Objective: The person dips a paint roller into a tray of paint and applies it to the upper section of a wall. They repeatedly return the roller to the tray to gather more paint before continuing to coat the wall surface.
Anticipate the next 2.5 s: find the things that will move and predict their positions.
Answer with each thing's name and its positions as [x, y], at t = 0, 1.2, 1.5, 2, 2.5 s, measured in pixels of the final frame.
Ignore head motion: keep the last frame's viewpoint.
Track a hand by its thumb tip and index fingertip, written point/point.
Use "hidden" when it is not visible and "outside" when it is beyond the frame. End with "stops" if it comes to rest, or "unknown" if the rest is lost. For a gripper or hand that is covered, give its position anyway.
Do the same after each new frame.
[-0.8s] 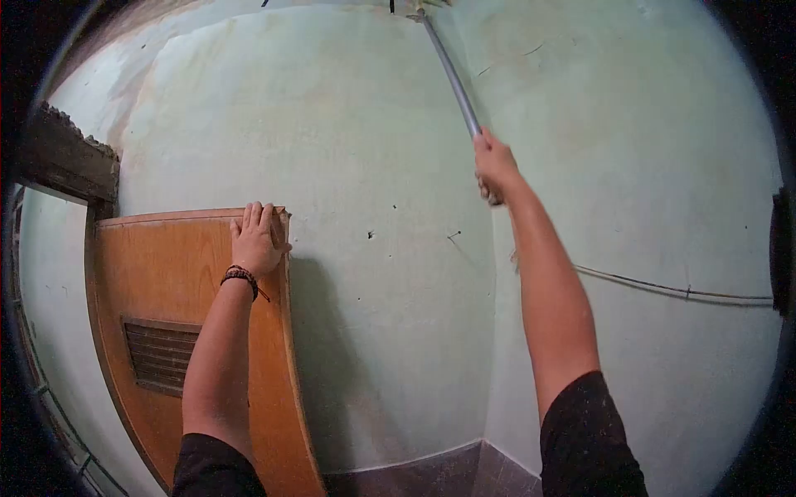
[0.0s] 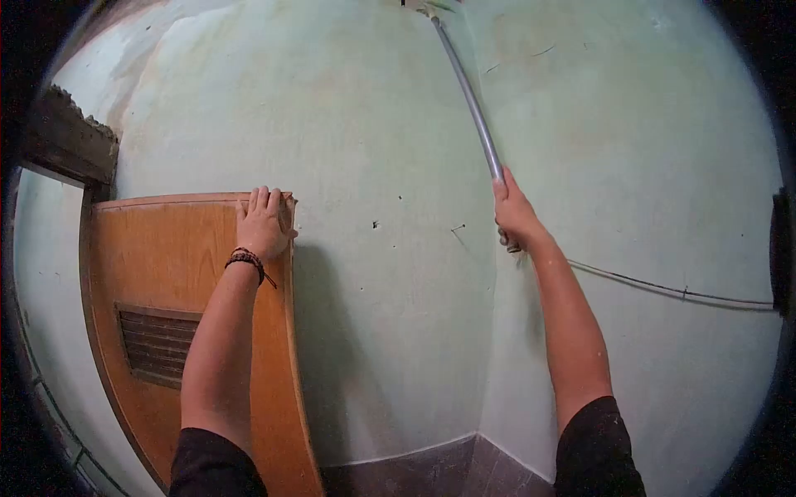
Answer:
paint roller with long silver pole: [480, 122] [469, 176] [475, 144] [443, 148] [434, 139]
right hand: [498, 174]/[505, 160] [484, 286]/[491, 270] [493, 236]/[500, 215] [457, 225]/[467, 206] [442, 215]/[455, 197]

